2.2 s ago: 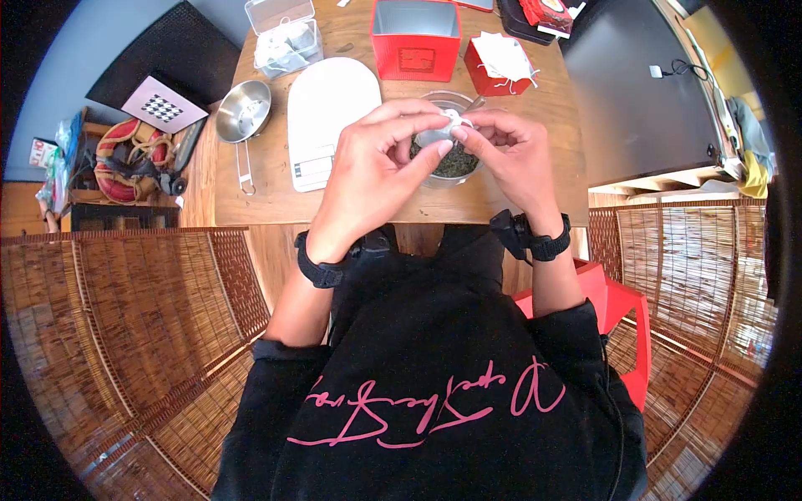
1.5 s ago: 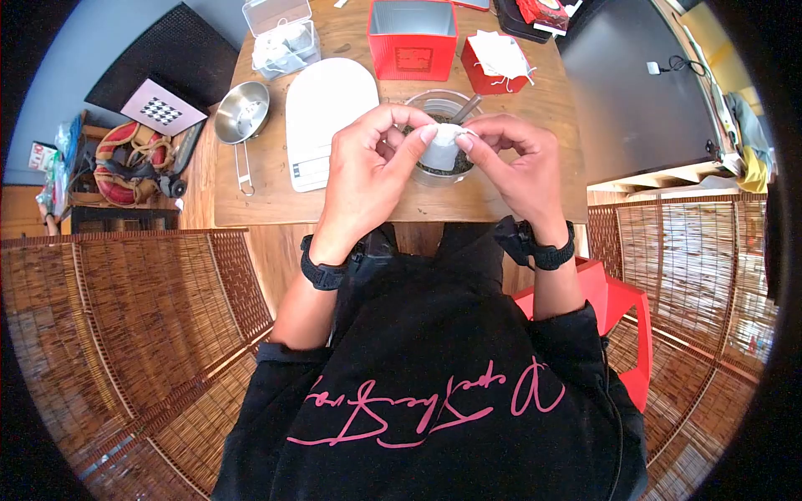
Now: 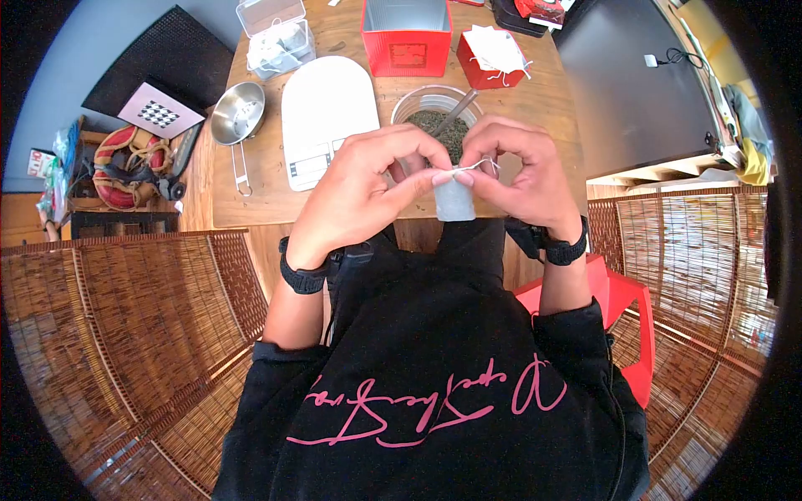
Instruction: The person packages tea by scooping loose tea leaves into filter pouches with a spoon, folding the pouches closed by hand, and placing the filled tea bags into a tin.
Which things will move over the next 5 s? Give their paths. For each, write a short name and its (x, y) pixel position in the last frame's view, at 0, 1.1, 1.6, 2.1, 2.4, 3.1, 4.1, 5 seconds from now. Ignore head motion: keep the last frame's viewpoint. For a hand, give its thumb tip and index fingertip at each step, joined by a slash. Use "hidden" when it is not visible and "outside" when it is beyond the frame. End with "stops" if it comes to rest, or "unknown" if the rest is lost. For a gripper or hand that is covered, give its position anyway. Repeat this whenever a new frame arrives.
white drawstring tea filter pouch: (454, 197) (454, 226) (477, 226) (454, 233) (447, 234) (467, 208) (455, 192) (456, 167)
left hand: (437, 174)/(439, 166) (438, 197)/(439, 191) (447, 220)/(452, 211) (439, 218)/(432, 213) (435, 219)/(427, 212) (456, 217)/(442, 199) (453, 207)/(437, 190) (447, 171)/(434, 157)
right hand: (460, 175)/(465, 163) (462, 203)/(474, 197) (471, 211)/(474, 199) (461, 215)/(475, 208) (457, 215)/(469, 206) (465, 190)/(476, 186) (472, 133)/(473, 133) (463, 173)/(450, 144)

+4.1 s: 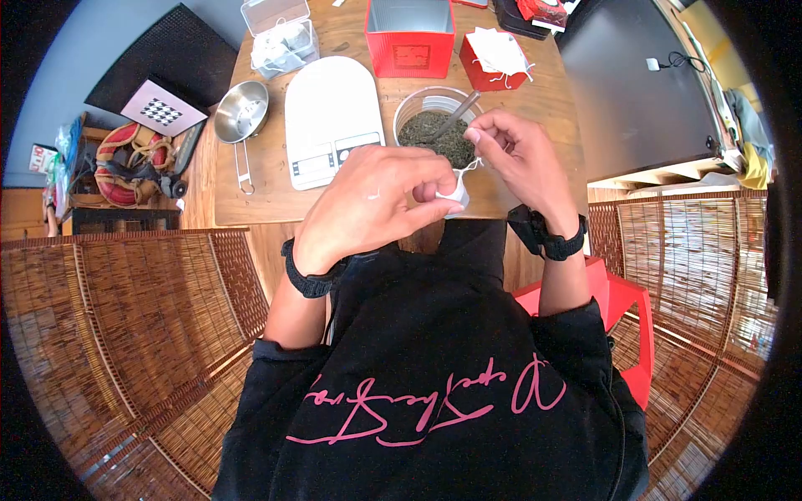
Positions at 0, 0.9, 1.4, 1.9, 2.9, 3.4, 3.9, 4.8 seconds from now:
white drawstring tea filter pouch: (456, 193) (458, 167) (462, 159) (465, 155) (469, 150) (488, 116) (480, 119) (476, 123)
left hand: (454, 208)/(439, 190) (448, 171)/(436, 158) (441, 148)/(443, 128) (53, 118)/(112, 4) unknown
right hand: (473, 135)/(474, 134) (465, 174)/(452, 145) (467, 170)/(462, 141) (472, 164)/(468, 137) (475, 156)/(476, 132) (494, 117)/(488, 93) (482, 122)/(484, 104) (478, 129)/(484, 115)

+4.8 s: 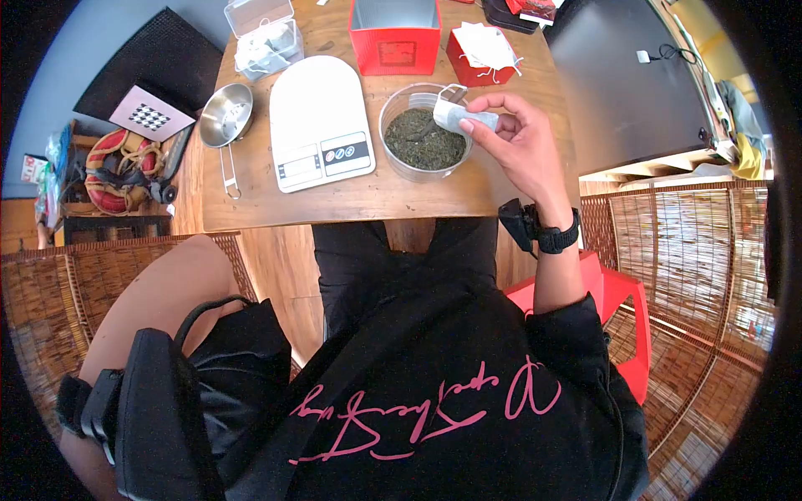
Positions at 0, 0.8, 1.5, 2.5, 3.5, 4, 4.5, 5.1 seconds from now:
white drawstring tea filter pouch: (462, 119) (455, 119) (460, 121) (458, 124) (446, 129) (437, 125) (433, 125) (441, 122)
right hand: (465, 125)/(471, 111) (468, 115)/(471, 94) (470, 118)/(469, 98) (469, 117)/(467, 99) (452, 133)/(447, 108) (458, 128)/(455, 114) stops

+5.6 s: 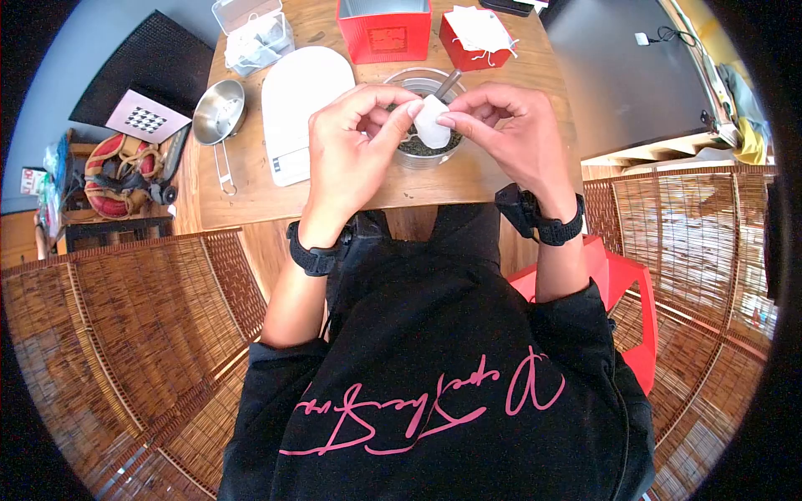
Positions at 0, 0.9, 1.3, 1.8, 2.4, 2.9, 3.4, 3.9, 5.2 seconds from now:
white drawstring tea filter pouch: (431, 121) (422, 112) (423, 118) (423, 117) (417, 113) (418, 99) (402, 86) (471, 28) (477, 24)
left hand: (413, 110)/(411, 98) (402, 103)/(402, 95) (408, 104)/(409, 93) (408, 107)/(402, 85) (413, 118)/(403, 111) (406, 112)/(398, 98) (398, 104)/(393, 101) (384, 104)/(377, 82) (278, 43)/(249, 33)
right hand: (447, 120)/(450, 109) (451, 106)/(447, 92) (435, 116)/(431, 101) (439, 105)/(442, 95) (438, 105)/(438, 88) (439, 101)/(444, 91) (436, 115)/(438, 101) (484, 52)/(488, 42) (454, 56)/(467, 39)

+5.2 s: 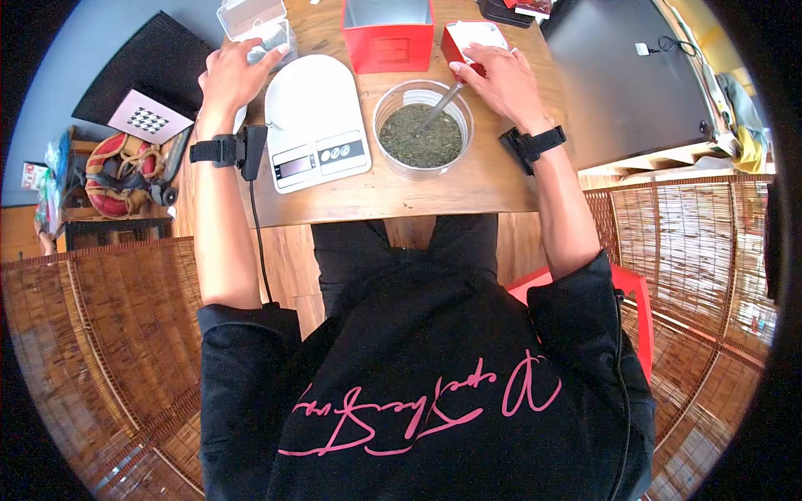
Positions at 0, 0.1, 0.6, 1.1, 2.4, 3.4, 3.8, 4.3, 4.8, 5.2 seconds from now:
white drawstring tea filter pouch: hidden hidden hidden hidden (263, 36) (351, 87) (401, 109) (409, 130) (420, 151) (427, 153)
left hand: (281, 51)/(254, 40) (289, 54)/(260, 44) (289, 49)/(256, 41) (287, 50)/(256, 48) (257, 43)/(232, 39) (314, 105)/(305, 89) (363, 116)/(353, 101) (385, 137)/(383, 122) (400, 148)/(399, 135) (409, 152)/(408, 136)
right hand: (455, 67)/(468, 50) (455, 68)/(469, 50) (455, 67)/(468, 49) (454, 67)/(467, 50) (453, 68)/(466, 51) (437, 74)/(441, 46) (426, 110)/(426, 77) (434, 142)/(439, 131) (450, 146)/(444, 136) (449, 143)/(444, 133)

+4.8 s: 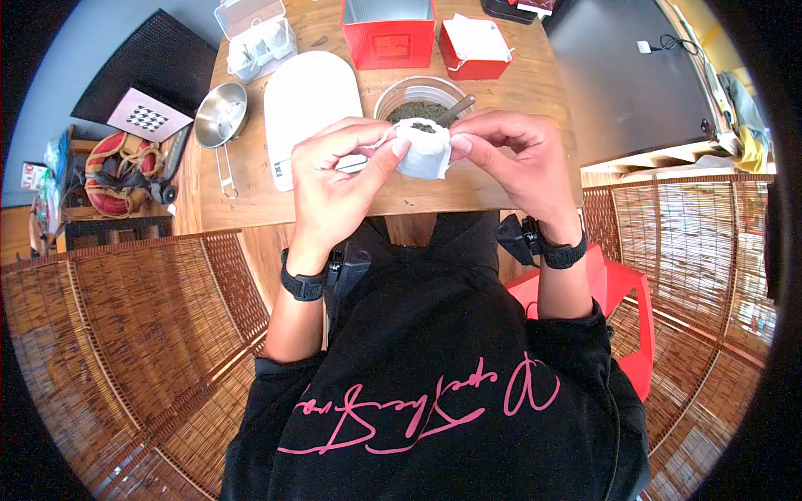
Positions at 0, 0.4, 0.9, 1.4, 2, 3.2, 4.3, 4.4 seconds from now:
white drawstring tea filter pouch: (422, 148) (429, 150) (421, 146) (424, 154) (421, 152) (411, 154) (374, 112) (374, 106)
left hand: (401, 145)/(401, 132) (410, 149)/(410, 133) (395, 141)/(394, 126) (408, 146)/(410, 133) (403, 142)/(402, 129) (426, 177)/(418, 139) (377, 134)/(357, 103) (376, 125)/(358, 96)
right hand: (452, 144)/(446, 133) (452, 140)/(446, 130) (452, 138)/(449, 127) (449, 151)/(440, 134) (452, 149)/(444, 137) (447, 160)/(439, 147) (474, 128)/(475, 114) (478, 128)/(479, 114)

